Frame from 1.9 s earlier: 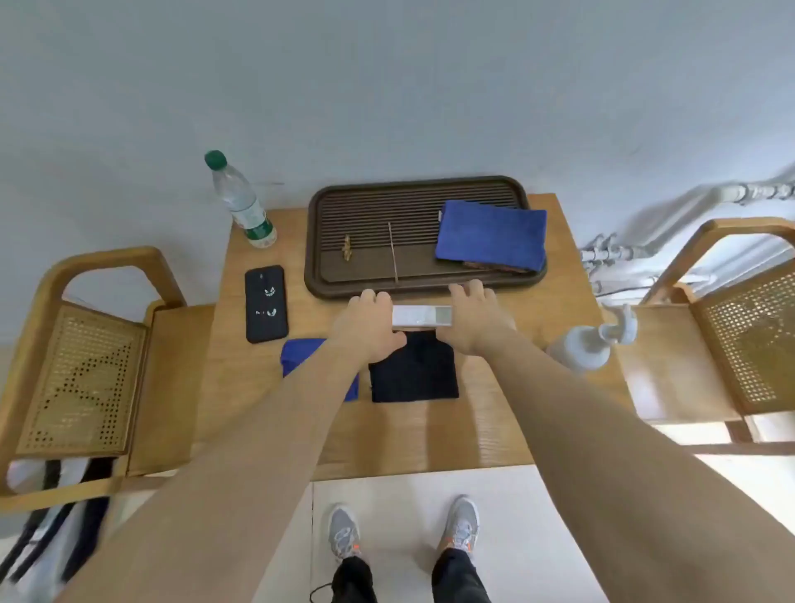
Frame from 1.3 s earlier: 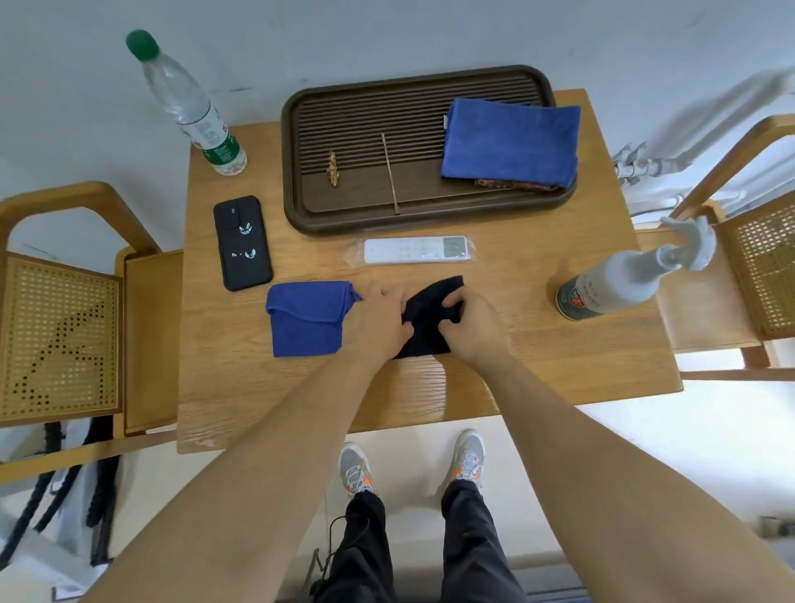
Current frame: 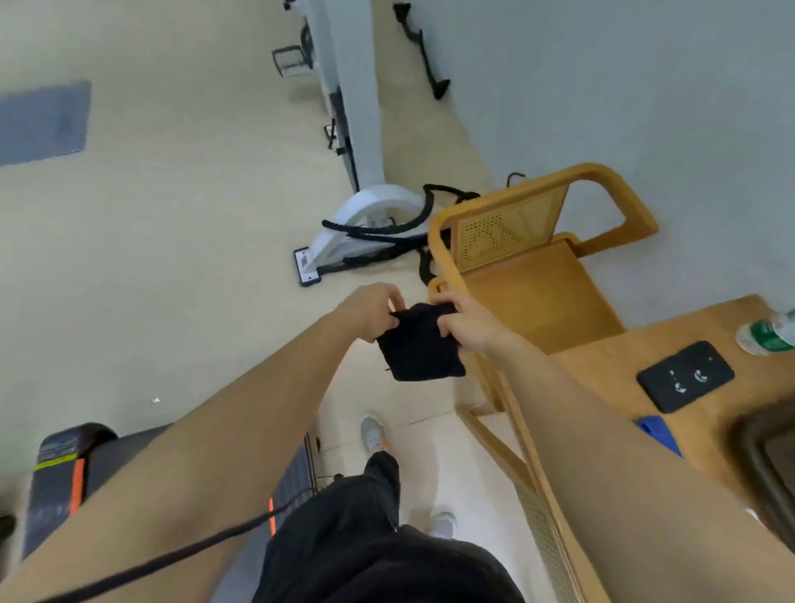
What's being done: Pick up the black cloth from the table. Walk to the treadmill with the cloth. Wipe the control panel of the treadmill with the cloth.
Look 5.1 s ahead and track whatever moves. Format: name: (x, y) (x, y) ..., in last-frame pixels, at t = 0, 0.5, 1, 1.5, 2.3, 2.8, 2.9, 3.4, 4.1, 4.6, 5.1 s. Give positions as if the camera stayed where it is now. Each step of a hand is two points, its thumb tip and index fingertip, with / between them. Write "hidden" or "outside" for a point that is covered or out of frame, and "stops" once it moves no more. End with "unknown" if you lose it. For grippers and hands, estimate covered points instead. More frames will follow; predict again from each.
black cloth: (421, 344) (217, 220) (84, 167) outside outside outside hidden hidden hidden hidden hidden
left hand: (396, 319)/(401, 311) (209, 228)/(199, 216) (32, 181)/(26, 173) outside outside unknown
right hand: (446, 331)/(429, 307) (240, 220)/(241, 214) (54, 157)/(60, 147) outside outside outside unknown

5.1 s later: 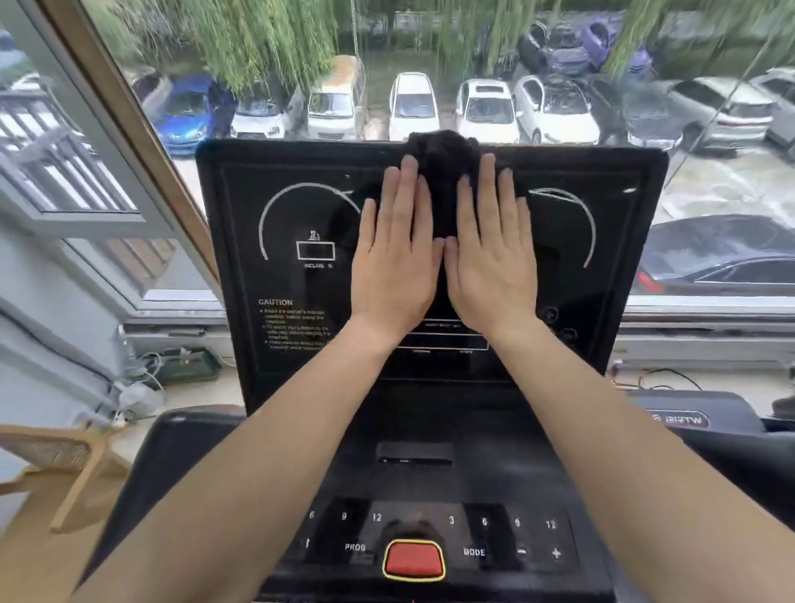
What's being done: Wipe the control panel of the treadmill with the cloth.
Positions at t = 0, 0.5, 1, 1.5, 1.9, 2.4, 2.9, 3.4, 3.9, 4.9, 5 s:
black cloth: (443, 199) (393, 204) (298, 266) (293, 354) (286, 192) (323, 295) (426, 340) (459, 206) (395, 256) (577, 195) (570, 273)
left hand: (437, 229)/(409, 180) (393, 238)/(361, 184) (305, 299)/(265, 251) (296, 383)/(268, 340) (287, 220)/(240, 162) (328, 327)/(301, 280) (412, 367)/(408, 312) (446, 245)/(425, 178) (388, 288)/(368, 235) (557, 216)/(548, 143) (549, 289)/(559, 228)
right hand: (456, 234)/(473, 179) (413, 236)/(422, 175) (329, 286)/(307, 233) (313, 377)/(290, 335) (315, 221)/(309, 157) (346, 317)/(327, 262) (426, 371)/(439, 326) (466, 248)/(497, 191) (413, 288)/(416, 231) (569, 236)/(611, 188) (556, 307)/(593, 268)

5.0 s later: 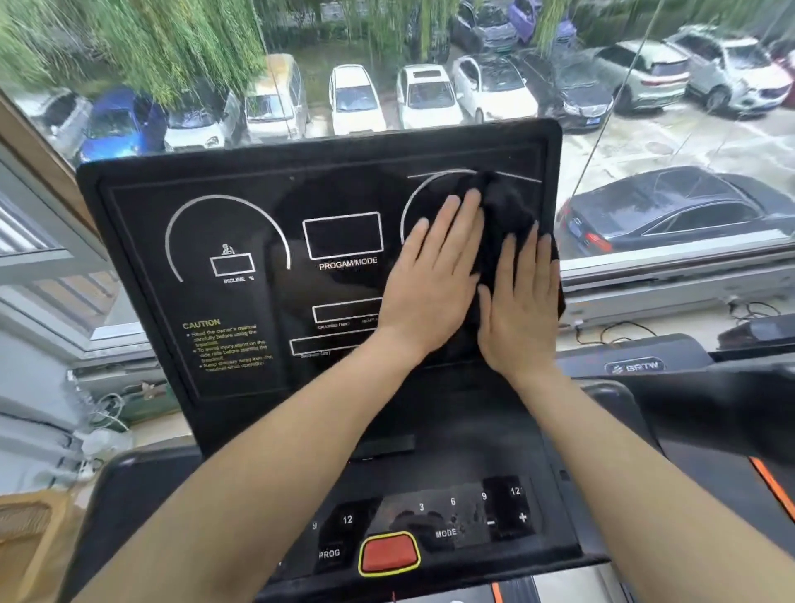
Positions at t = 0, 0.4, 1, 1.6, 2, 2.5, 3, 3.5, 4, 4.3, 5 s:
black cloth: (492, 249) (444, 205) (403, 330) (380, 354) (333, 383) (357, 410) (360, 415) (370, 411) (235, 552) (257, 555) (236, 582)
left hand: (474, 268)/(472, 207) (432, 232)/(414, 167) (382, 344)/(388, 293) (360, 376)/(363, 330) (301, 386)/(296, 365) (328, 409)/(332, 401) (330, 408)/(339, 399) (328, 414)/(339, 400) (213, 554)/(214, 543) (253, 586)/(248, 534) outside/(234, 550)
right hand: (487, 284)/(515, 241) (445, 239)/(466, 186) (410, 360)/(416, 311) (391, 365)/(396, 322) (370, 393)/(357, 361) (386, 407)/(387, 402) (392, 412)/(377, 397) (410, 417)/(404, 401) (254, 545)/(279, 517) (271, 598)/(277, 528) outside/(249, 552)

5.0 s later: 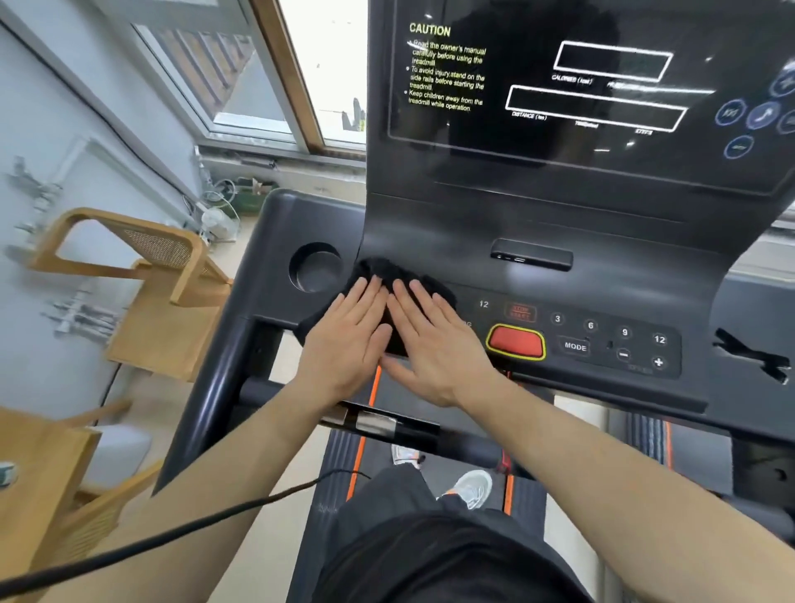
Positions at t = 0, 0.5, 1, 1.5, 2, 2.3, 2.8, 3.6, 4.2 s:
black cloth: (384, 311) (402, 323) (562, 326) (582, 323) (575, 341) (652, 371) (649, 347) (642, 361) (417, 308)
left hand: (384, 324)/(380, 291) (397, 348)/(397, 315) (571, 347)/(563, 310) (584, 327)/(571, 295) (562, 356)/(560, 323) (644, 394)/(640, 357) (652, 356)/(663, 321) (618, 371)/(652, 337) (390, 326)/(392, 299)
right hand: (382, 355)/(395, 294) (405, 389)/(415, 320) (553, 367)/(580, 321) (576, 361)/(597, 320) (562, 379)/(584, 329) (640, 400)/(668, 359) (651, 367)/(674, 332) (636, 393)/(661, 357) (407, 333)/(406, 285)

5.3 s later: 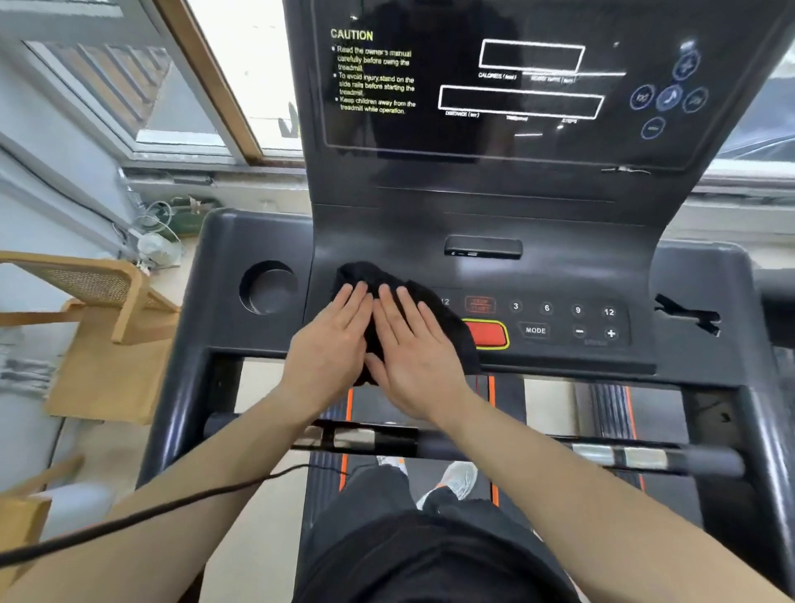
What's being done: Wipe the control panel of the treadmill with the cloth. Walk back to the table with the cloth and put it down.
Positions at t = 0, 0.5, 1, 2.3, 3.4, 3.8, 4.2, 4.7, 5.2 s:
black cloth: (388, 317) (578, 313) (538, 340) (603, 463) outside outside outside hidden hidden
left hand: (355, 336)/(361, 306) (566, 326)/(575, 291) (515, 352)/(531, 332) (583, 461)/(567, 473) outside outside unknown
right hand: (373, 355)/(383, 307) (576, 330)/(603, 300) (543, 356)/(556, 324) (614, 437)/(608, 397) outside outside unknown

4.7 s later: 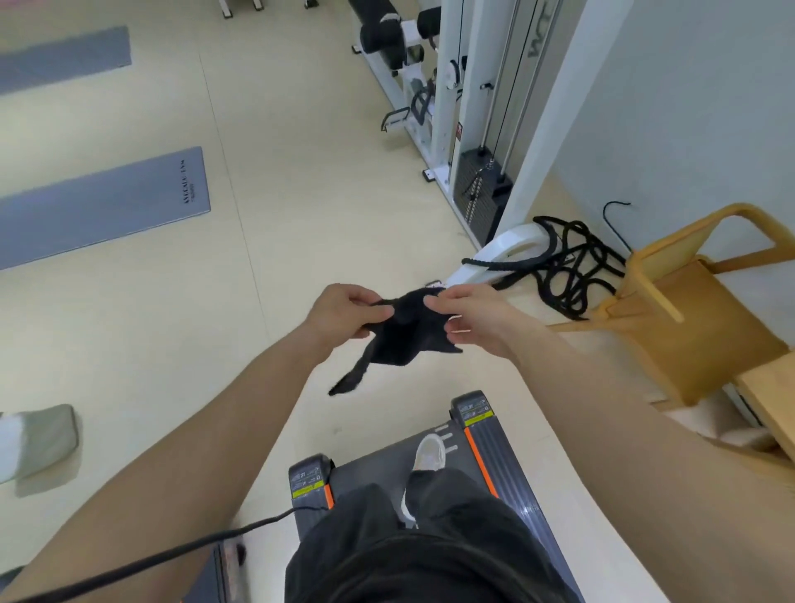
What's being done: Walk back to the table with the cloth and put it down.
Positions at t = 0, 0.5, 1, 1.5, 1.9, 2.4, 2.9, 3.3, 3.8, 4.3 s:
black cloth: (404, 331) (437, 242) (459, 213) (581, 223) (680, 266) (777, 373) outside outside outside outside
left hand: (390, 310)/(382, 310) (444, 214)/(445, 211) (473, 198)/(480, 199) (593, 204)/(596, 209) (689, 248)/(692, 251) outside outside outside outside outside
right hand: (423, 304)/(434, 306) (444, 216)/(444, 218) (493, 213)/(490, 219) (601, 247)/(606, 249) (701, 286)/(704, 287) outside outside outside outside outside

